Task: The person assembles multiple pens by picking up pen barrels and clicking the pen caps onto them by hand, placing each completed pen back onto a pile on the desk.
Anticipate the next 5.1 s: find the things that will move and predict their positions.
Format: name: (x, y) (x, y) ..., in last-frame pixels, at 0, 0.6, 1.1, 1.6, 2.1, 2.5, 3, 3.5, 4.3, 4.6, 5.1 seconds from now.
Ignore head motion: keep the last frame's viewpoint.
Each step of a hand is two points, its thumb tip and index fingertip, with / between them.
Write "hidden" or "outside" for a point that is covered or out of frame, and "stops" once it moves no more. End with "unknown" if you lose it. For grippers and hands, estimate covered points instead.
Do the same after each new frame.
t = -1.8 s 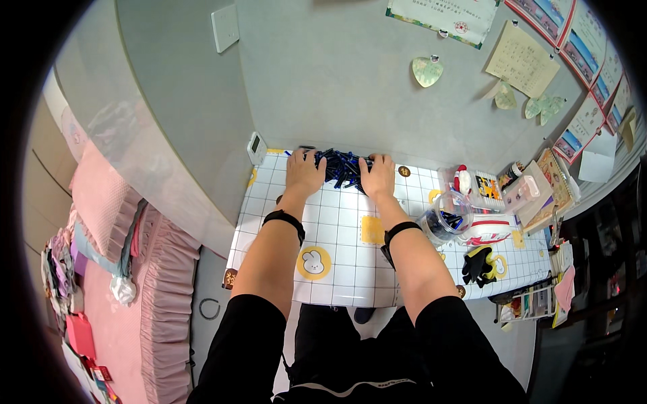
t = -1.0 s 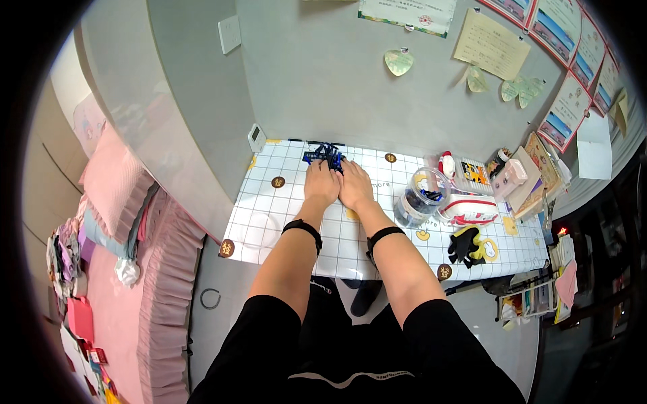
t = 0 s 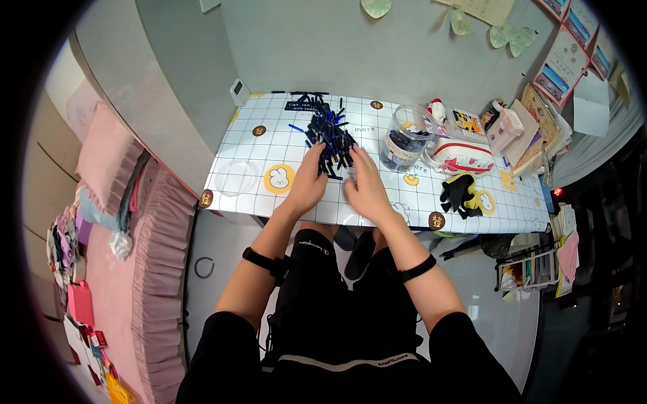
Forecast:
small bunch of dark pen parts: hidden hidden (313, 191) (313, 187) (315, 183) (315, 183) (316, 185) (316, 184) (319, 186) (328, 175) (336, 174)
small bunch of dark pen parts: hidden hidden (346, 189) (341, 185) (336, 185) (338, 183) (336, 183) (335, 183) (340, 184) (351, 173) (350, 175)
left hand: (339, 169)/(342, 142) (337, 190)/(336, 160) (327, 194)/(330, 167) (329, 187)/(335, 170) (335, 186)/(338, 166) (333, 187)/(332, 173) (335, 187)/(333, 179) (335, 185)/(333, 179) (336, 189)/(336, 183) (344, 181)/(344, 174) (354, 177)/(353, 170)
right hand: (368, 176)/(370, 146) (366, 188)/(372, 175) (361, 190)/(364, 185) (364, 187)/(361, 178) (363, 191)/(354, 182) (366, 188)/(360, 177) (364, 190)/(357, 182) (365, 187)/(358, 180) (364, 185)/(361, 179) (368, 177)/(368, 168) (367, 179)/(368, 168)

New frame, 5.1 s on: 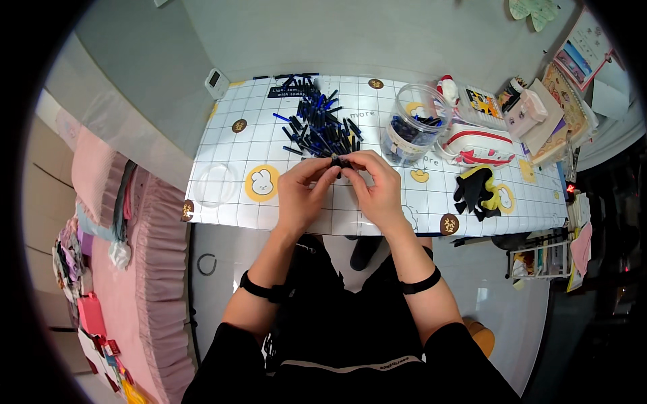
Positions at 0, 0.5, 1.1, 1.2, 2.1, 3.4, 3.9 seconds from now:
small bunch of dark pen parts: (333, 163) (328, 176) (327, 177) (327, 177) (325, 176) hidden hidden
left hand: (352, 165)/(350, 157) (351, 179)/(349, 167) (350, 179)/(349, 164) (350, 179)/(350, 165) (352, 177)/(351, 168) (390, 108)/(392, 89) (313, 159)/(315, 140)
right hand: (366, 166)/(367, 155) (362, 175)/(360, 164) (360, 177)/(355, 160) (360, 177)/(355, 161) (358, 173)/(359, 163) (436, 115)/(439, 99) (361, 175)/(362, 159)

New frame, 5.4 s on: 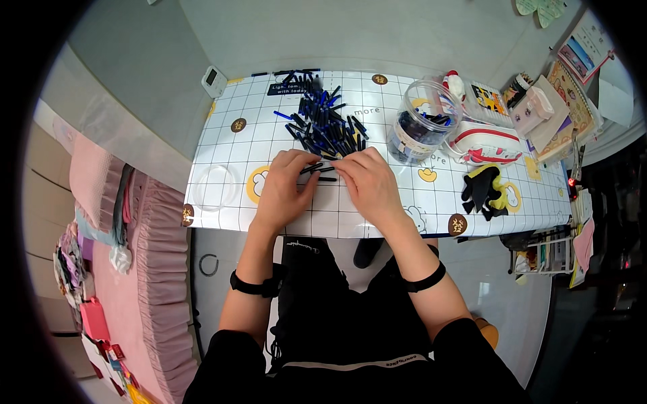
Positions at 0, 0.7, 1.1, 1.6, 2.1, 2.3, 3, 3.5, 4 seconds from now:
small bunch of dark pen parts: (312, 169) (323, 174) (327, 173) (337, 172) (320, 174) (318, 173) (331, 162) (335, 165) (336, 165)
small bunch of dark pen parts: (329, 169) (342, 168) (361, 163) (359, 165) (364, 157) (348, 160) stops
left hand: (331, 171)/(335, 157) (338, 175)/(339, 167) (344, 174)/(349, 164) (352, 171)/(357, 163) (341, 174)/(341, 165) (338, 175)/(340, 167) (350, 164)/(348, 155) stops
right hand: (358, 170)/(356, 164) (360, 173)/(363, 165) (380, 160)/(385, 149) (384, 164)/(384, 156) (378, 154)/(380, 149) (368, 160)/(370, 152) (364, 162)/(365, 154) stops

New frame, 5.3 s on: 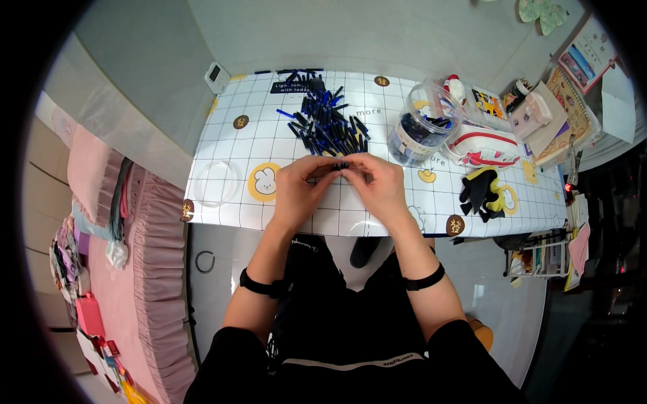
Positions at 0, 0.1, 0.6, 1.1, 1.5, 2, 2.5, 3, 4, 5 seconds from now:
small bunch of dark pen parts: (335, 167) (335, 167) (350, 141) (406, 89) hidden hidden hidden hidden hidden hidden
small bunch of dark pen parts: (346, 166) (346, 166) (369, 150) (420, 92) hidden hidden hidden hidden hidden hidden
left hand: (354, 169)/(352, 159) (354, 168)/(353, 158) (372, 147)/(372, 132) (426, 94)/(432, 81) (401, 100)/(402, 79) (341, 159)/(336, 135) (353, 172)/(353, 157) (348, 173)/(358, 159) (348, 174)/(351, 164) (341, 176)/(344, 169)
right hand: (364, 168)/(365, 156) (364, 167)/(365, 155) (387, 152)/(393, 141) (443, 100)/(448, 89) (445, 109)/(445, 100) (370, 156)/(369, 141) (375, 166)/(374, 160) (373, 166)/(374, 158) (376, 164)/(375, 157) (364, 163)/(358, 157)

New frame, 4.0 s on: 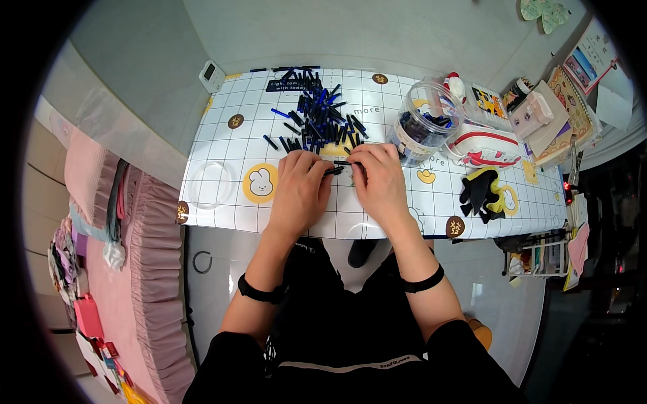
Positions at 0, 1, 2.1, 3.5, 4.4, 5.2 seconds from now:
small bunch of dark pen parts: (334, 171) (325, 174) (331, 155) (337, 162) (337, 162) (395, 113)
small bunch of dark pen parts: (347, 164) (335, 161) (341, 153) (347, 163) (349, 162) (409, 114)
left hand: (346, 175)/(348, 164) (338, 177)/(341, 169) (350, 161)/(345, 151) (355, 166)/(355, 151) (362, 165)/(359, 155) (411, 117)/(417, 105)
right hand: (374, 164)/(372, 157) (362, 163)/(356, 157) (360, 159)/(360, 144) (364, 167)/(364, 149) (365, 164)/(367, 150) (431, 118)/(433, 107)

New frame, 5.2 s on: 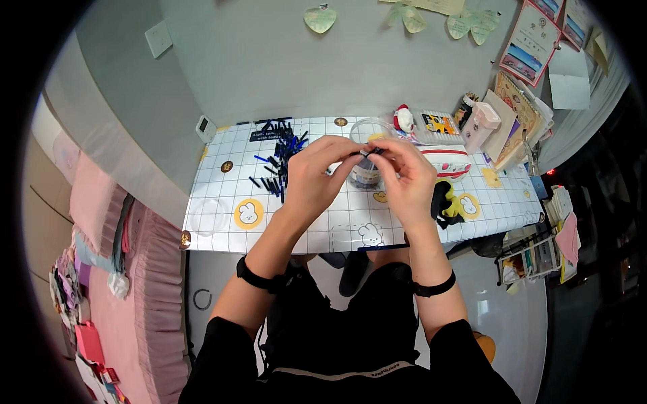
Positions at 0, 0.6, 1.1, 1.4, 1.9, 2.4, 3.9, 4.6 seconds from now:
small bunch of dark pen parts: hidden hidden (288, 191) (295, 193) (292, 199) (301, 205) (295, 205) (294, 212)
small bunch of dark pen parts: hidden hidden hidden hidden (302, 191) (308, 196) (314, 196) (309, 206)
left hand: (376, 154)/(380, 143) (350, 147)/(342, 120) (288, 200)/(290, 179) (301, 204)/(306, 184) (307, 200)/(307, 188) (305, 198)/(315, 193) (310, 202)/(310, 185) (304, 207)/(311, 204)
right hand: (394, 152)/(395, 142) (399, 149)/(401, 133) (323, 212)/(320, 194) (319, 216)/(317, 198) (320, 204)/(315, 187) (330, 199)/(322, 187) (331, 190)/(332, 181) (334, 200)/(329, 199)

